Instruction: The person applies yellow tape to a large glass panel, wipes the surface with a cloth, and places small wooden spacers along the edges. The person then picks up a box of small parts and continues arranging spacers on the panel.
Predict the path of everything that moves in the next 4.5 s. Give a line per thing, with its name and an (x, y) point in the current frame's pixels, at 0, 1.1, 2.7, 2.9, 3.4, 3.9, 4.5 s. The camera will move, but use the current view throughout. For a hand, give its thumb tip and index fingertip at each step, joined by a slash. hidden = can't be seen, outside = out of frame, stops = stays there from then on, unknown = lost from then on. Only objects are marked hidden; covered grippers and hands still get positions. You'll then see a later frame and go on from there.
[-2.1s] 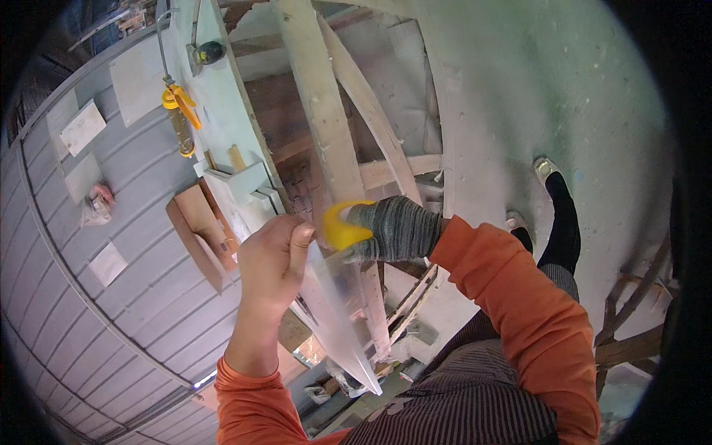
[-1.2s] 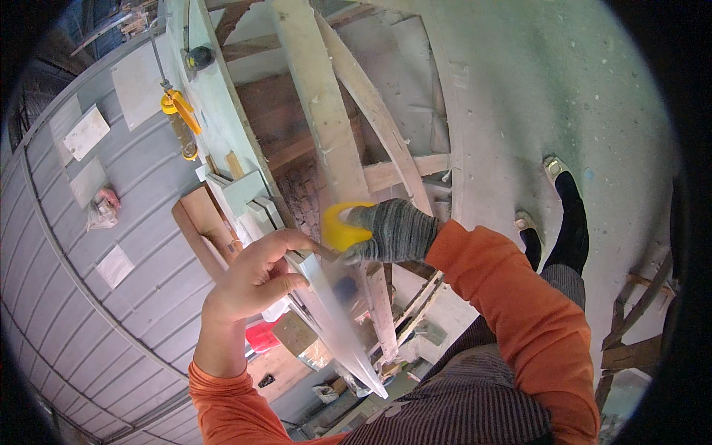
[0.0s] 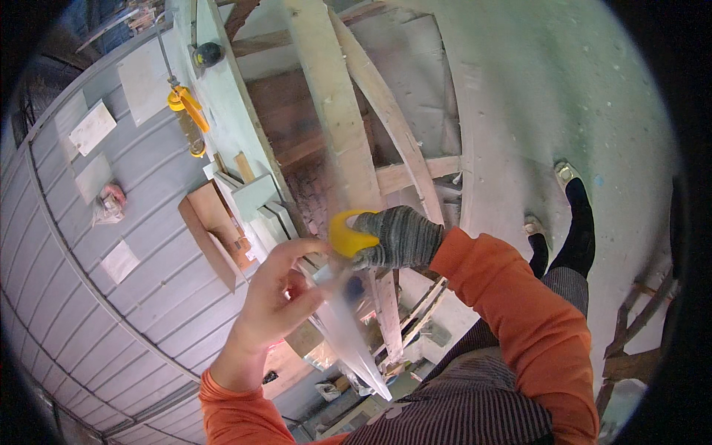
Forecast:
yellow tape roll: (353, 233) (367, 226) (421, 217) (431, 206) (438, 213) (451, 218) (465, 227)
left hand: (321, 289)/(317, 255) (351, 327)/(314, 298) (346, 320)/(343, 310) (330, 275)/(316, 260) (327, 275)/(320, 271) (346, 323)/(332, 328) (439, 336)/(443, 331)
right hand: (356, 265)/(354, 226) (365, 245)/(367, 221) (423, 247)/(434, 207) (429, 240)/(443, 201) (441, 245)/(447, 201) (454, 253)/(454, 208) (466, 260)/(467, 215)

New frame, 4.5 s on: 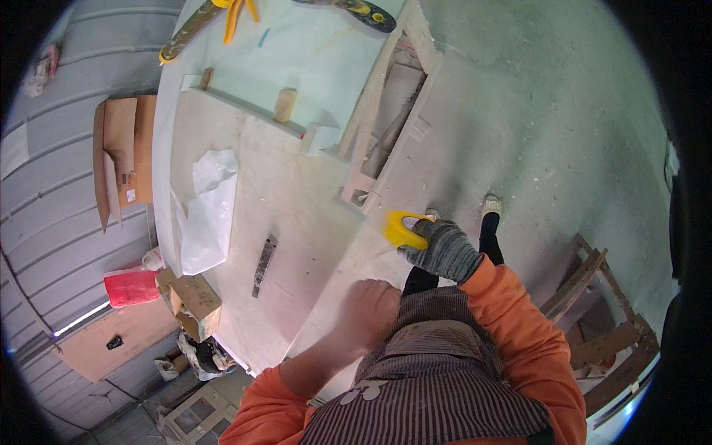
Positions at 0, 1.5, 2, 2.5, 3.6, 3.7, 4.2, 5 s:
yellow tape roll: (407, 230) (471, 284) (469, 284) (468, 284) (465, 285) (465, 285) (466, 284) (461, 222)
left hand: (383, 303)/(388, 299) (323, 237)/(316, 218) (323, 241)/(322, 233) (323, 236)/(322, 224) (322, 232)/(322, 225) (322, 233)/(323, 226) (320, 229)/(320, 223) (318, 218)/(300, 203)
right hand: (403, 252)/(409, 223) (465, 297)/(475, 278) (464, 297)/(476, 279) (464, 297)/(475, 278) (459, 299)/(472, 280) (459, 299)/(471, 280) (459, 297)/(470, 279) (455, 273)/(464, 232)

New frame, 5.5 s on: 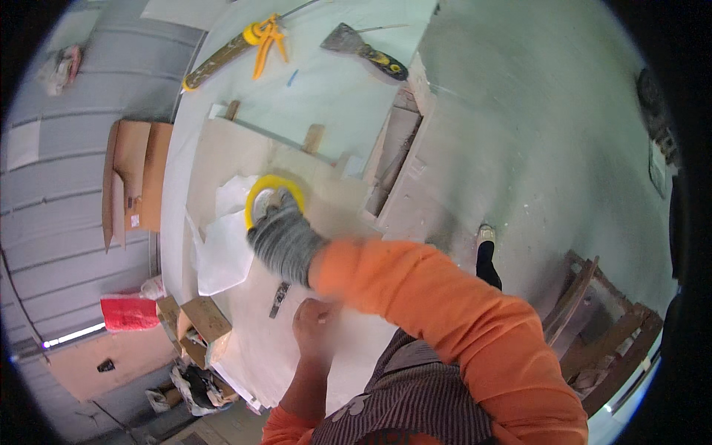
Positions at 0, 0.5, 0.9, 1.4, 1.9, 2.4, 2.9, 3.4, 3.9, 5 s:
left hand: (337, 307)/(329, 307) (388, 291)/(397, 288) (339, 246)/(345, 225) (332, 248)/(334, 236) (333, 243)/(335, 237) (333, 245)/(339, 237) (388, 250)/(397, 246) (406, 268)/(413, 251) (352, 295)/(327, 268) (338, 289)/(321, 255)
right hand: (267, 249)/(266, 237) (445, 323)/(437, 316) (482, 325)/(477, 318) (495, 313)/(489, 309) (499, 318)/(493, 313) (493, 316)/(488, 311) (413, 264)/(412, 238) (401, 265)/(400, 249) (401, 278)/(408, 270) (402, 290)/(408, 281)

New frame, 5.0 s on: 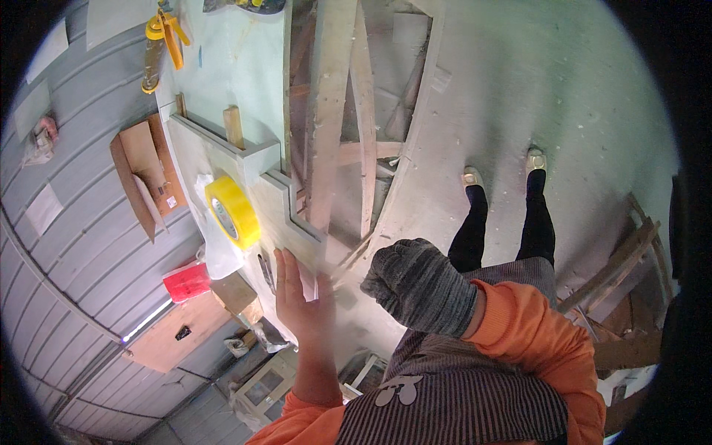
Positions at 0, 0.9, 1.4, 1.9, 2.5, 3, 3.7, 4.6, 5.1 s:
left hand: (317, 276)/(285, 249) (311, 286)/(276, 260) (312, 285)/(282, 259) (312, 282)/(283, 257) (314, 274)/(281, 251) (305, 275)/(286, 247) (296, 276)/(290, 243) (288, 280)/(279, 263) (285, 300)/(300, 301)
right hand: (370, 293)/(381, 280) (359, 251)/(367, 240) (310, 244)/(314, 234) (297, 238)/(295, 225) (287, 205)/(285, 209) (327, 210)/(320, 200) (318, 232)/(318, 213) (367, 130)/(372, 122) (283, 212)/(258, 191)

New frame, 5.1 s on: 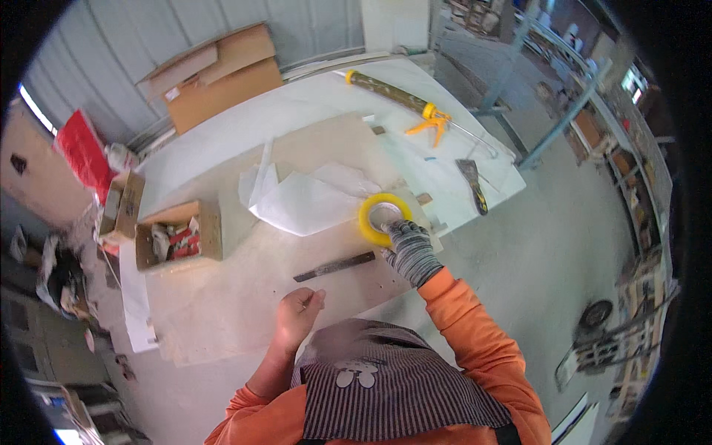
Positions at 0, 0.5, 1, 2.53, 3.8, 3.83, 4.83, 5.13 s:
yellow tape roll: (385, 219) (400, 234) (451, 332) (436, 376) (440, 366) (439, 366) (445, 325) (444, 312)
left hand: (319, 293)/(318, 304) (338, 311)/(336, 302) (435, 355)/(425, 347) (437, 388)/(430, 388) (439, 379)/(436, 380) (439, 379)/(436, 380) (441, 339)/(438, 341) (435, 331)/(434, 332)
right hand: (387, 248)/(388, 226) (425, 257)/(412, 236) (481, 319)/(453, 319) (456, 378)/(443, 372) (458, 368)/(447, 362) (458, 368)/(447, 362) (462, 320)/(441, 315) (459, 313)/(436, 313)

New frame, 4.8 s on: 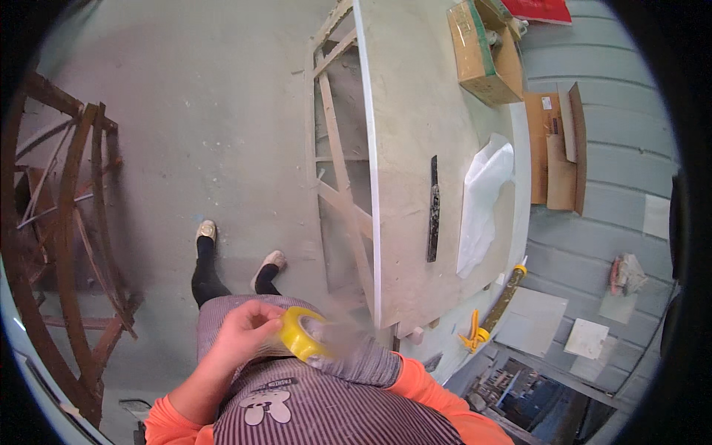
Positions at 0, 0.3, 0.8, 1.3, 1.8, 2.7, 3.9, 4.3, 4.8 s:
yellow tape roll: (305, 335) (322, 335) (443, 286) (464, 274) (464, 274) (450, 263) outside outside outside
long black metal blade: (434, 209) (434, 209) (434, 209) (434, 209) (412, 188) (277, 338) outside outside outside
left hand: (278, 324)/(275, 320) (298, 321)/(296, 318) (291, 313)/(295, 314) (310, 282)/(311, 280) (290, 301)/(294, 300) (279, 329)/(283, 320) outside/(202, 439) outside outside
right hand: (310, 359)/(312, 327) (317, 354)/(314, 320) (435, 307)/(444, 292) (419, 279)/(437, 259) (397, 212)/(401, 202) (431, 285)/(450, 270) outside/(232, 442) outside outside

